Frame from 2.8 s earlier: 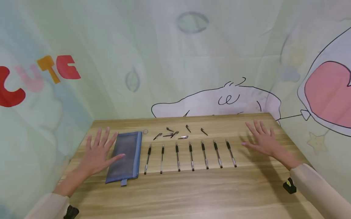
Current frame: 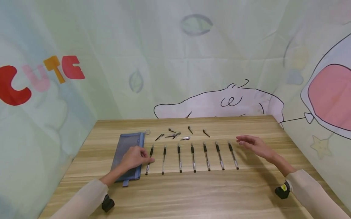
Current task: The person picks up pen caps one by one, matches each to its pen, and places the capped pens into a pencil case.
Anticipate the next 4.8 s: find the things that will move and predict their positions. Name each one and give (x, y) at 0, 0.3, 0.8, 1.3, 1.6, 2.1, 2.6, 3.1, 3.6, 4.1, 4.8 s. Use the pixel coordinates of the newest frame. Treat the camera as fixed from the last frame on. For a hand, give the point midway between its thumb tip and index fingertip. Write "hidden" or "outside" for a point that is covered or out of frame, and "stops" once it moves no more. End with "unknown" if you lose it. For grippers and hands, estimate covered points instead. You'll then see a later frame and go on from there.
right hand: (231, 140) (232, 140) (233, 140) (230, 138) (224, 136) (204, 132) (180, 130) (162, 132) (155, 135) stops

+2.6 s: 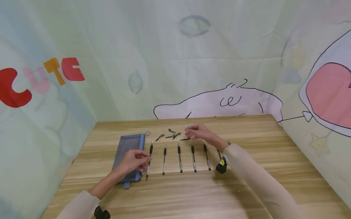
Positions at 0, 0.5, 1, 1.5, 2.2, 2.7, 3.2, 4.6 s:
black gel pen: (150, 159) (148, 159) (147, 158) (146, 161) (149, 161) (150, 161) (153, 160) (172, 159)
clear pen cap with black clip: (160, 137) (160, 137) (160, 137) (160, 139) (162, 136) (158, 135) (159, 130) (174, 132)
left hand: (146, 157) (144, 158) (143, 156) (143, 160) (145, 160) (147, 159) (150, 157) (167, 156)
right hand: (180, 130) (162, 132) (155, 136) (154, 138) (155, 137) (151, 132) (153, 128) (167, 129)

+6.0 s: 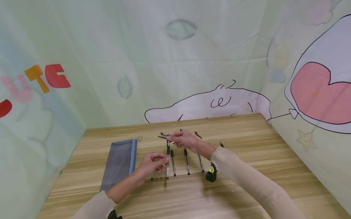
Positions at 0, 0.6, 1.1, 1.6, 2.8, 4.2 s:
black gel pen: (168, 160) (167, 159) (163, 158) (166, 158) (145, 159) (145, 164)
clear pen cap with black clip: (168, 141) (168, 144) (165, 143) (165, 142) (145, 144) (146, 151)
left hand: (163, 157) (163, 156) (160, 156) (161, 155) (141, 156) (140, 162)
right hand: (162, 138) (161, 142) (158, 141) (159, 141) (166, 144) (172, 144)

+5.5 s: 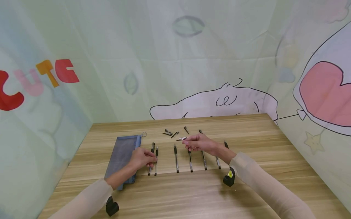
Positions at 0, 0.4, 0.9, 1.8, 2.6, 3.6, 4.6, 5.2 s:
black gel pen: (156, 161) (159, 160) (161, 160) (162, 158) (165, 160) (166, 158) (171, 159) (172, 159)
clear pen cap with black clip: (186, 130) (186, 130) (186, 130) (186, 130) (186, 130) (185, 130) (180, 133) (176, 137)
left hand: (151, 158) (155, 159) (158, 160) (157, 158) (160, 160) (161, 157) (165, 160) (167, 160)
right hand: (177, 143) (178, 143) (179, 143) (181, 132) (181, 126) (179, 129) (173, 133) (169, 138)

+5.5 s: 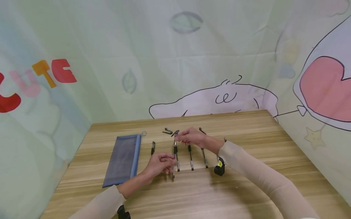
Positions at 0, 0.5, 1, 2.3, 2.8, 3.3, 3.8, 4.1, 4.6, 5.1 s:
black gel pen: (174, 159) (174, 159) (173, 157) (173, 155) (172, 158) (173, 154) (164, 153) (164, 154) (165, 155) (166, 157)
clear pen cap with black clip: (175, 139) (173, 142) (172, 142) (173, 141) (174, 141) (172, 139) (165, 140) (164, 141) (165, 143) (165, 145)
left hand: (169, 159) (170, 158) (169, 157) (169, 154) (169, 157) (168, 154) (161, 154) (160, 154) (161, 155) (161, 157)
right hand: (169, 139) (166, 141) (165, 140) (166, 139) (167, 140) (165, 137) (173, 136) (176, 137) (180, 136) (181, 137)

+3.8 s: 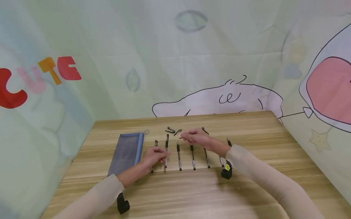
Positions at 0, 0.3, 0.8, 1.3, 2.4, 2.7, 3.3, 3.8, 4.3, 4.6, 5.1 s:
clear pen cap with black clip: (205, 130) (205, 130) (205, 130) (205, 130) (205, 130) (205, 130) (205, 130) (205, 130) (205, 130) (204, 130) (192, 129)
left hand: (163, 152) (163, 153) (163, 154) (164, 156) (175, 156) (174, 156) (174, 153) stops
right hand: (176, 135) (179, 136) (183, 136) (184, 136) (194, 127) (198, 123) (201, 124) (198, 128) (198, 129) (197, 128) (186, 127)

